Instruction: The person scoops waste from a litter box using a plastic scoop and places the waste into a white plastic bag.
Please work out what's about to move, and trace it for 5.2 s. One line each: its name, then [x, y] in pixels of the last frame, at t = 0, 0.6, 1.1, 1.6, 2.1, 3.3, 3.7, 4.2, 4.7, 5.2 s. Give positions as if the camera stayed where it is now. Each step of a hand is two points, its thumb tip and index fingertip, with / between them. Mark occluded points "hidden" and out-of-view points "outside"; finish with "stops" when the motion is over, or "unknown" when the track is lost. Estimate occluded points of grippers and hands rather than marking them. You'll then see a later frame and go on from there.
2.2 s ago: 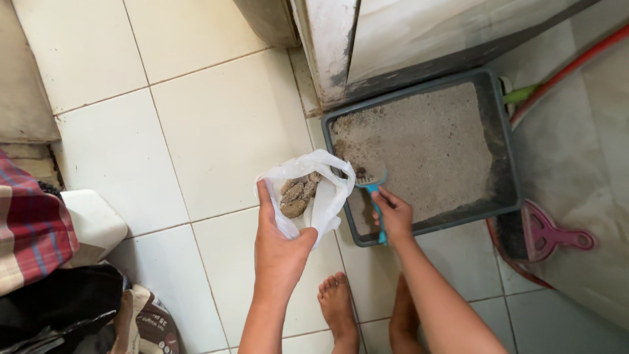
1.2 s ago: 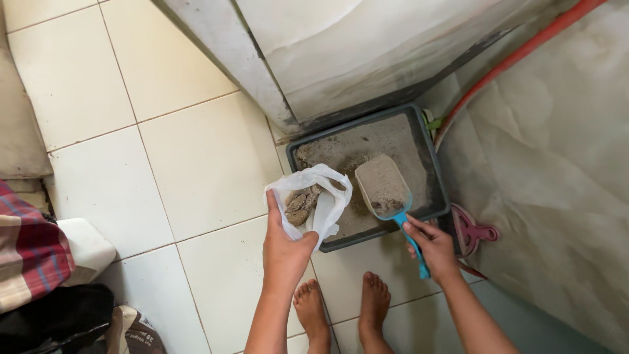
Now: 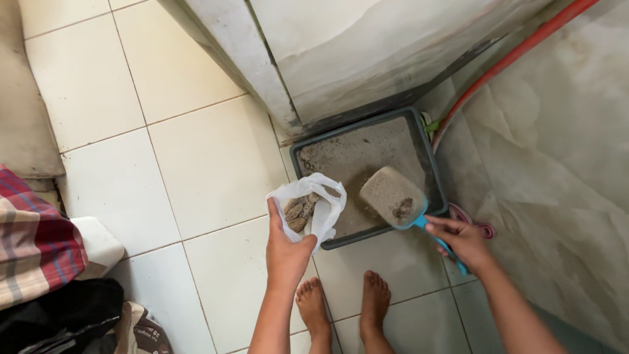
blue plastic litter scoop: [405, 209] [412, 196] [413, 194] [412, 193] [370, 195] [339, 206] [349, 211] [340, 208] [328, 186] [356, 201]
white plastic bag: [308, 209] [313, 205] [319, 205] [324, 203] [331, 206] [260, 207] [267, 204] [269, 207] [271, 206] [283, 208]
left hand: [311, 234]/[266, 197] [319, 234]/[274, 194] [324, 232]/[281, 190] [329, 233]/[287, 187] [344, 233]/[301, 185] [265, 234]/[226, 200] [269, 232]/[232, 199] [272, 234]/[234, 200] [272, 234]/[237, 199] [287, 234]/[249, 196]
right hand: [427, 229]/[423, 220] [433, 218]/[431, 209] [436, 215]/[433, 207] [437, 213]/[432, 204] [402, 227]/[398, 211] [345, 217]/[347, 211] [353, 224]/[358, 217] [343, 222]/[346, 216] [331, 195]/[335, 190] [369, 221]/[369, 212]

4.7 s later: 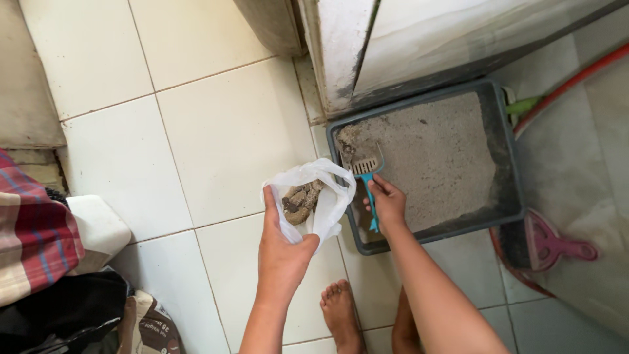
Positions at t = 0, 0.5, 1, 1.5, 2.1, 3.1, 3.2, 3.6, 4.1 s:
blue plastic litter scoop: [366, 172] [401, 192] [438, 200] [464, 202] [480, 191] [491, 188] [486, 188] [453, 203] [464, 180]
white plastic bag: [310, 200] [329, 203] [358, 202] [380, 200] [384, 192] [384, 193] [385, 195] [395, 198] [351, 198]
left hand: [313, 238]/[264, 187] [334, 240]/[282, 185] [363, 244]/[306, 184] [388, 238]/[331, 177] [393, 231]/[335, 169] [392, 230]/[338, 165] [394, 232]/[343, 167] [403, 234]/[347, 168] [362, 235]/[302, 180]
right hand: [370, 184]/[372, 177] [417, 218]/[415, 206] [464, 226]/[459, 213] [494, 230]/[487, 215] [509, 227]/[501, 209] [540, 225]/[530, 201] [542, 231]/[534, 202] [510, 251]/[491, 225] [491, 208]/[488, 192]

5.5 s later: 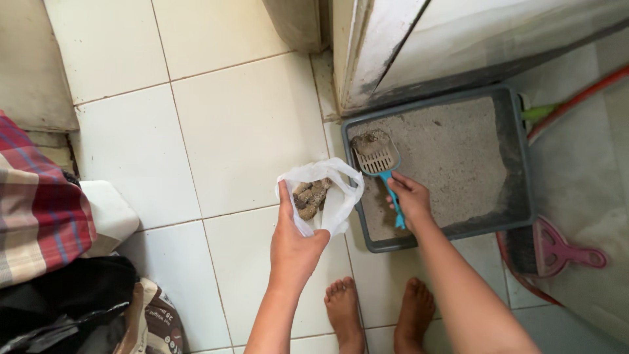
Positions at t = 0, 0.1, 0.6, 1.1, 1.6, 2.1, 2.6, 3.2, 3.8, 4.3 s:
blue plastic litter scoop: [380, 166] [390, 171] [439, 188] [458, 197] [473, 196] [482, 206] [482, 194] [470, 165] [438, 148] [461, 174]
white plastic bag: [318, 197] [322, 200] [348, 197] [376, 193] [387, 192] [408, 196] [408, 190] [402, 183] [374, 167] [374, 175]
left hand: [324, 232]/[277, 179] [326, 234]/[278, 181] [351, 236]/[301, 176] [384, 231]/[328, 170] [395, 228]/[339, 169] [419, 234]/[378, 164] [422, 233]/[367, 168] [401, 230]/[358, 162] [374, 210]/[334, 149] [375, 215]/[333, 154]
right hand: [389, 184]/[391, 176] [398, 189]/[401, 180] [454, 224]/[451, 210] [481, 232]/[474, 216] [500, 230]/[492, 211] [531, 253]/[522, 224] [523, 253]/[515, 227] [486, 173]/[485, 170] [446, 156]/[446, 153] [468, 202]/[468, 193]

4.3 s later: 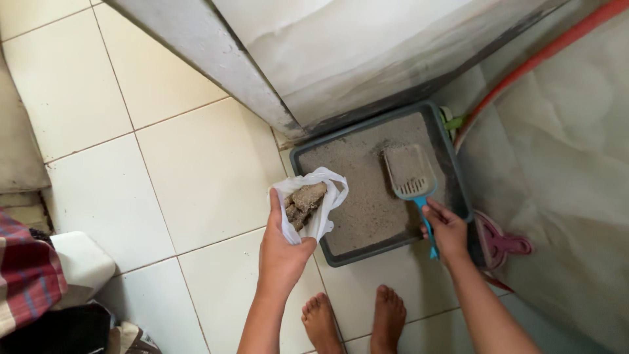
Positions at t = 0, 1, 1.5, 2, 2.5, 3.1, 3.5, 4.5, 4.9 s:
blue plastic litter scoop: [415, 187] [416, 201] [417, 204] [410, 212] [379, 214] [393, 217] [390, 219] [378, 193] [405, 178]
white plastic bag: [310, 204] [315, 215] [324, 211] [333, 212] [328, 219] [286, 234] [280, 232] [278, 225] [282, 225]
left hand: [313, 240]/[272, 189] [319, 254]/[276, 200] [330, 249]/[287, 193] [341, 247]/[304, 190] [340, 252]/[301, 198] [291, 272]/[253, 227] [283, 270]/[245, 229] [283, 254]/[244, 214] [286, 259]/[248, 216]
right hand: [423, 212]/[424, 204] [435, 230]/[434, 218] [440, 232]/[439, 219] [450, 247]/[448, 224] [417, 251]/[412, 230] [405, 224]/[407, 229] [401, 224]/[401, 224] [378, 202]/[385, 193] [425, 191]/[417, 195]

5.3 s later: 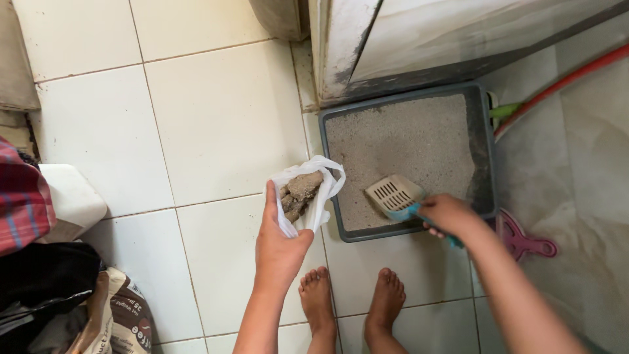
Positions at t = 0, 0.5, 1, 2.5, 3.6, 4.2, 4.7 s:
blue plastic litter scoop: [404, 204] [364, 198] [357, 182] [392, 207] [399, 181] [427, 196] [430, 205]
white plastic bag: [306, 195] [293, 192] [297, 183] [317, 191] [317, 187] [345, 194] [355, 200]
left hand: [308, 232]/[267, 179] [298, 224]/[256, 177] [299, 220]/[261, 175] [319, 226]/[279, 173] [321, 223]/[277, 169] [353, 231]/[306, 173] [360, 238]/[316, 176]
right hand: [417, 208]/[416, 208] [370, 201]/[375, 196] [356, 189]/[361, 184] [407, 221]/[409, 216] [413, 215]/[414, 201] [441, 229]/[440, 213] [445, 238]/[445, 221]

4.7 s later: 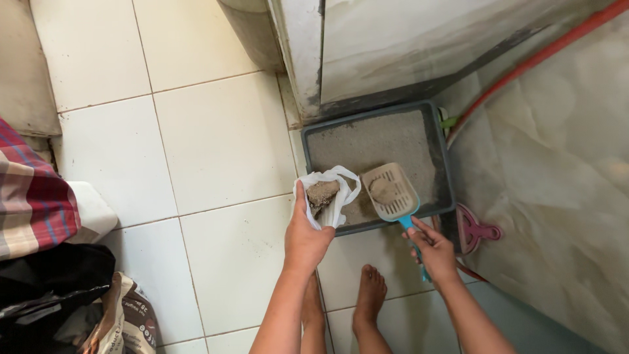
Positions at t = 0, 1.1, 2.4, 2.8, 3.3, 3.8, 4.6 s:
blue plastic litter scoop: [397, 205] [364, 204] [373, 144] [358, 146] [380, 151] [374, 139] [370, 144]
white plastic bag: [325, 197] [339, 197] [289, 181] [291, 186] [286, 184] [280, 181] [273, 179]
left hand: [330, 227]/[294, 179] [345, 232]/[318, 178] [296, 207]/[266, 169] [293, 213]/[266, 177] [291, 210]/[260, 173] [284, 208]/[256, 171] [279, 202]/[252, 169]
right hand: [410, 231]/[411, 218] [390, 240]/[384, 220] [383, 152]/[387, 140] [374, 159]/[373, 153] [393, 163]/[394, 149] [384, 135]/[394, 132] [372, 147]/[379, 138]

